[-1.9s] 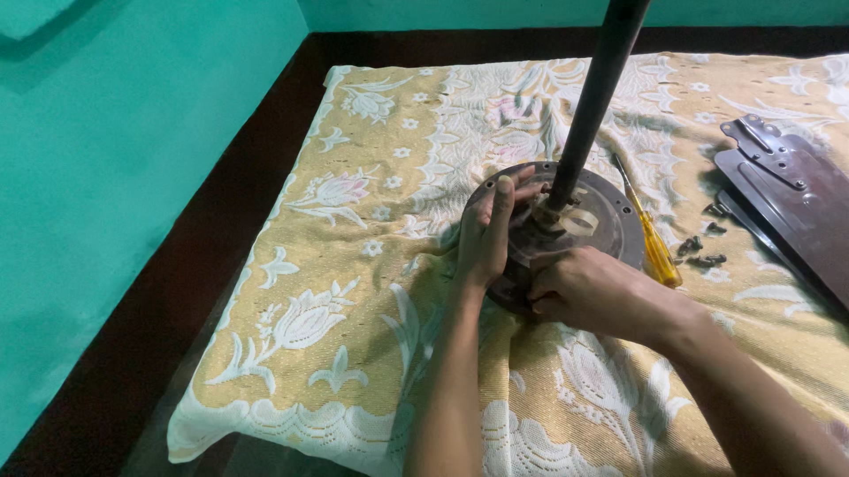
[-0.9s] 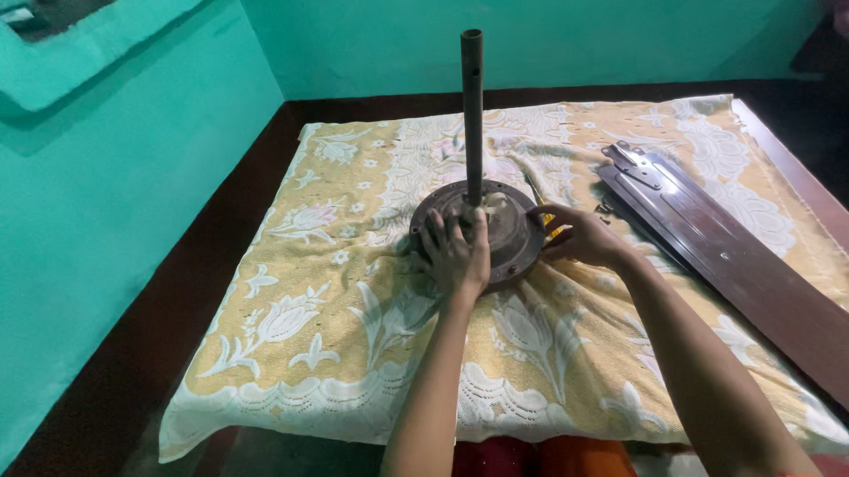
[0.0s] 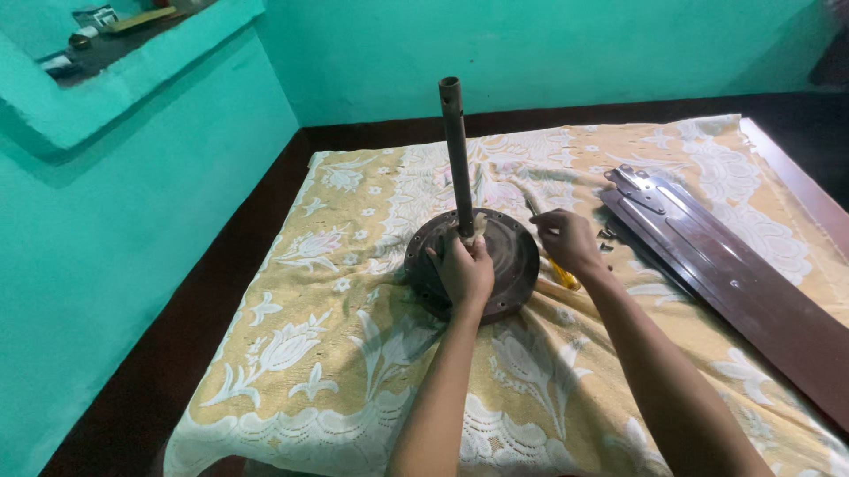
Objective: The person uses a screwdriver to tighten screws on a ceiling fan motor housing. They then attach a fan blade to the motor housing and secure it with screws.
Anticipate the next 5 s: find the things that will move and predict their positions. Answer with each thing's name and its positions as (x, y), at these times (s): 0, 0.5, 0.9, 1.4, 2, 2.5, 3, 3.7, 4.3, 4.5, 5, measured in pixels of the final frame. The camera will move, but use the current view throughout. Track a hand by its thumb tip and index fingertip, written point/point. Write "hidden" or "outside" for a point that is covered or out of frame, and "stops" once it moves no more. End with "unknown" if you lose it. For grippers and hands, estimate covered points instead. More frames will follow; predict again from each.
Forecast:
yellow-handled screwdriver: (557, 265) (544, 239) (539, 203) (552, 164) (552, 180) (555, 185) (549, 171) stops
left hand: (481, 238)/(464, 225) (490, 253)/(467, 229) (503, 224)/(488, 190) (535, 201)/(536, 165) (570, 211)/(578, 173) (575, 217)/(581, 185) (568, 205)/(575, 172) (572, 199)/(567, 188) (569, 194)/(558, 180) stops
right hand: (539, 225)/(530, 215) (565, 268)/(550, 255) (548, 227)/(541, 215) (597, 129)/(592, 126) (588, 137)/(590, 137) (579, 140)/(599, 138) (571, 159)/(569, 125) (556, 159)/(561, 127) (566, 149)/(564, 126) stops

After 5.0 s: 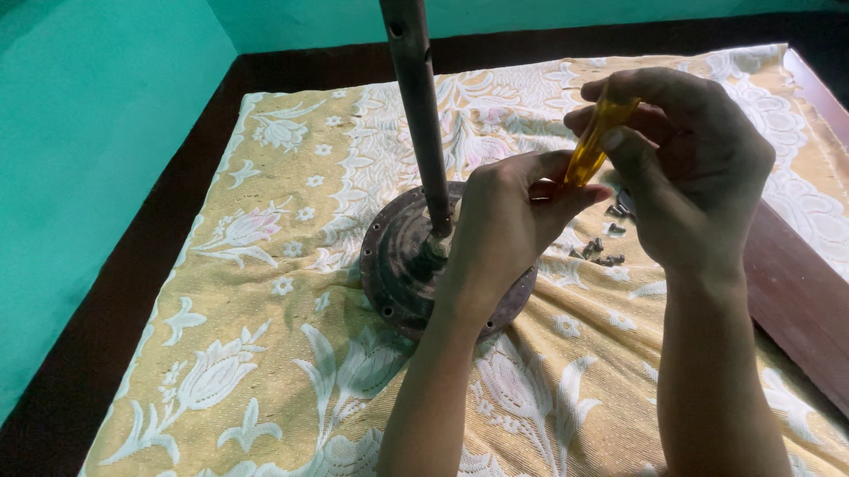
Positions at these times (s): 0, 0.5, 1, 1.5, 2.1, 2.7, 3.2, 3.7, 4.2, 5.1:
yellow-handled screwdriver: (581, 170) (583, 170) (583, 172) (579, 184) (578, 177) (581, 191) (582, 179) (592, 172) (576, 175) (568, 176)
left hand: (602, 195)/(583, 167) (602, 198)/(587, 167) (606, 198)/(592, 169) (607, 204)/(591, 146) (595, 184)/(586, 137) (612, 213)/(590, 145) (610, 189)/(598, 153) (609, 184)/(596, 143) (594, 198)/(594, 149) (582, 200)/(580, 148)
right hand: (613, 128)/(619, 83) (620, 137)/(625, 86) (614, 131)/(624, 87) (596, 134)/(627, 97) (613, 134)/(615, 100) (595, 131)/(609, 95) (593, 124)/(611, 74) (612, 117)/(624, 79) (603, 142)/(616, 102) (623, 135)/(625, 109)

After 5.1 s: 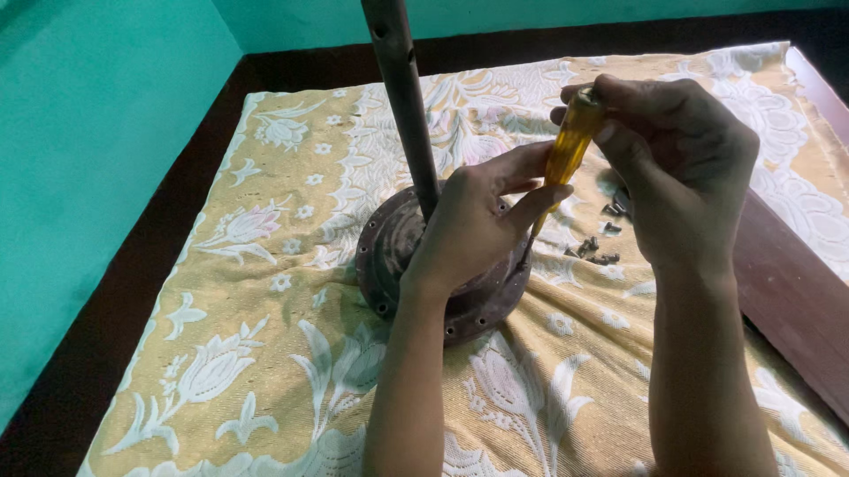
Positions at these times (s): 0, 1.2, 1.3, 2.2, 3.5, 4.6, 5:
yellow-handled screwdriver: (557, 172) (565, 151) (566, 152) (542, 159) (616, 146) (546, 221) (561, 238)
left hand: (572, 196)/(570, 144) (573, 187)/(565, 163) (569, 196)/(571, 163) (567, 175)/(549, 123) (540, 234)/(474, 135) (455, 193)/(427, 190) (439, 219)/(453, 200)
right hand: (610, 131)/(612, 104) (543, 153)/(595, 114) (563, 152)/(590, 99) (584, 136)/(586, 64) (630, 117)/(642, 60) (511, 212)/(520, 224) (553, 246)/(558, 247)

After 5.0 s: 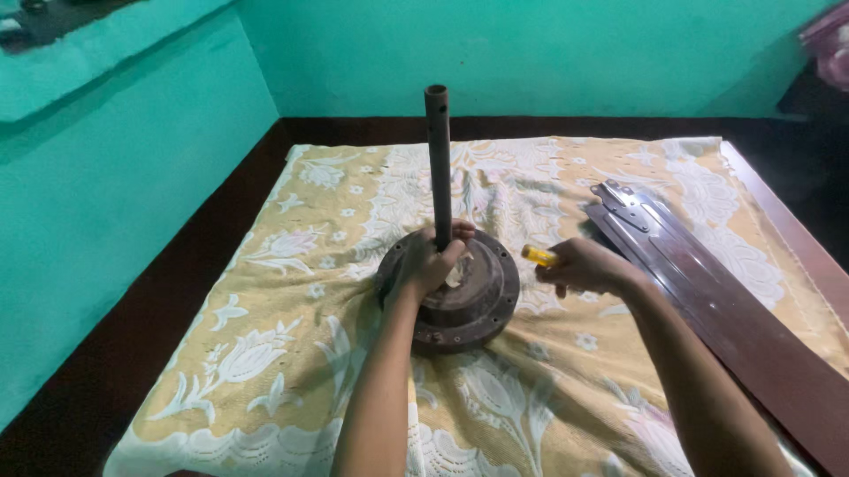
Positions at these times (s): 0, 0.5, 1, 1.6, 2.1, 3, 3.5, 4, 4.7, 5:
yellow-handled screwdriver: (550, 262) (640, 229) (566, 296) (566, 296) (566, 296) (566, 296) (569, 268) (574, 194) (565, 203) (557, 205)
small dark screw: hidden hidden hidden (572, 269) (528, 244) (510, 257) stops
right hand: (546, 274)/(551, 276) (621, 244)/(626, 240) (581, 252)/(573, 250) (579, 273)/(576, 265) (532, 246)/(528, 238) (538, 259)/(535, 252) (567, 269)/(560, 253) (567, 206)/(569, 187) (553, 212)/(563, 192) (541, 211)/(557, 199)

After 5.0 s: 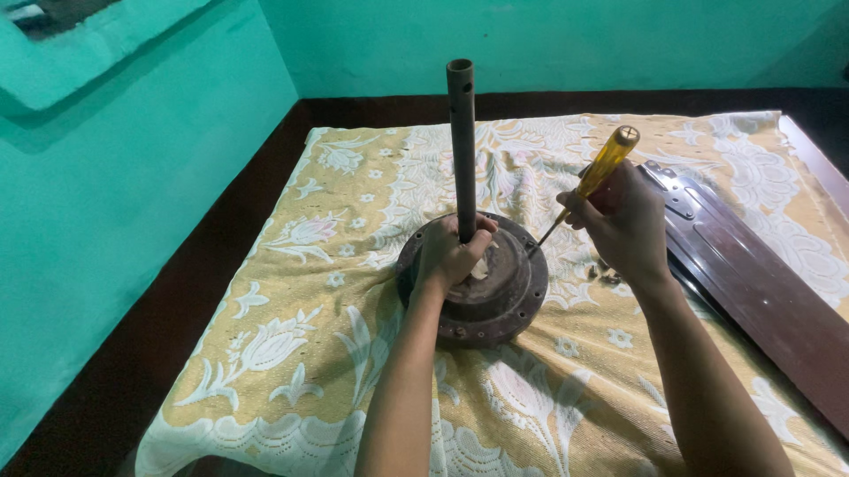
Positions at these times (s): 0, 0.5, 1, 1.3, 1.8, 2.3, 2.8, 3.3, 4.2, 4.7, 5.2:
ceiling fan motor housing with downrod: (471, 268) (473, 269) (473, 269) (471, 269) (470, 268) (467, 266) (466, 269) (468, 264) (474, 265) (490, 272) (474, 276)
yellow-handled screwdriver: (585, 188) (589, 184) (575, 179) (538, 170) (512, 175) (542, 167) (534, 164) (637, 162) (539, 229) (570, 204) (541, 244)
left hand: (486, 231)/(492, 227) (487, 231)/(492, 228) (488, 231)/(493, 228) (490, 228)/(491, 225) (489, 226)/(491, 224) (487, 226)/(488, 225) (486, 225)/(486, 224) (492, 220)/(486, 233) (485, 216)/(486, 214) (501, 226)/(500, 216) (489, 199)/(483, 203)
right hand: (565, 195)/(583, 182) (568, 190)/(590, 179) (546, 186)/(576, 172) (503, 175)/(544, 167) (523, 197)/(514, 189) (533, 189)/(536, 188) (523, 192)/(533, 186) (611, 167)/(589, 166) (545, 238)/(548, 259) (566, 207)/(560, 227) (523, 265)/(523, 209)

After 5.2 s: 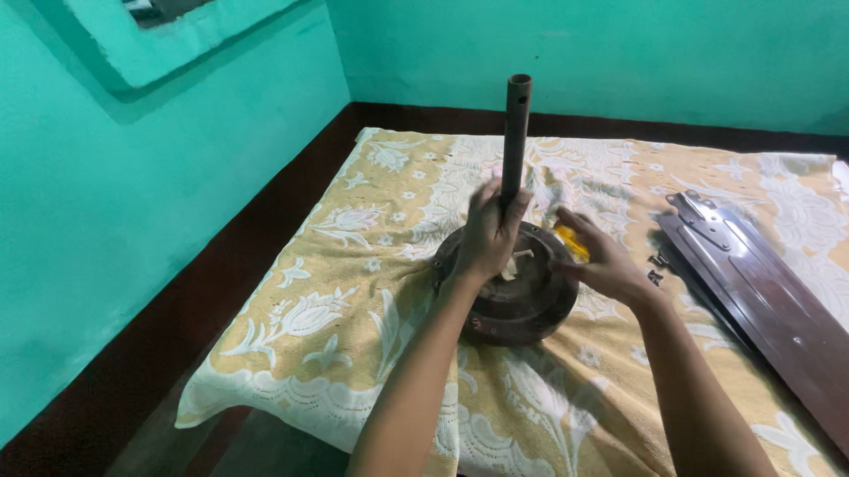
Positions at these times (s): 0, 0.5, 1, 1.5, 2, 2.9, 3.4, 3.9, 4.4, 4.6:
ceiling fan motor housing with downrod: (507, 269) (501, 255) (505, 258) (498, 256) (500, 258) (495, 249) (491, 241) (497, 241) (504, 248) (508, 247)
left hand: (530, 195)/(523, 201) (511, 170)/(528, 173) (526, 177)/(534, 181) (536, 158)/(537, 165) (536, 156)/(534, 166) (516, 158)/(535, 173) (518, 141)/(539, 164) (530, 145)/(549, 149) (542, 155)/(544, 155) (544, 157)/(542, 152)
right hand: (554, 265)/(559, 212) (515, 219)/(507, 198) (516, 216)/(507, 202) (516, 204)/(509, 192) (518, 202)/(512, 191) (511, 198)/(514, 184) (512, 183)/(514, 176) (514, 183)/(518, 170) (523, 193)/(517, 182) (528, 192)/(519, 183)

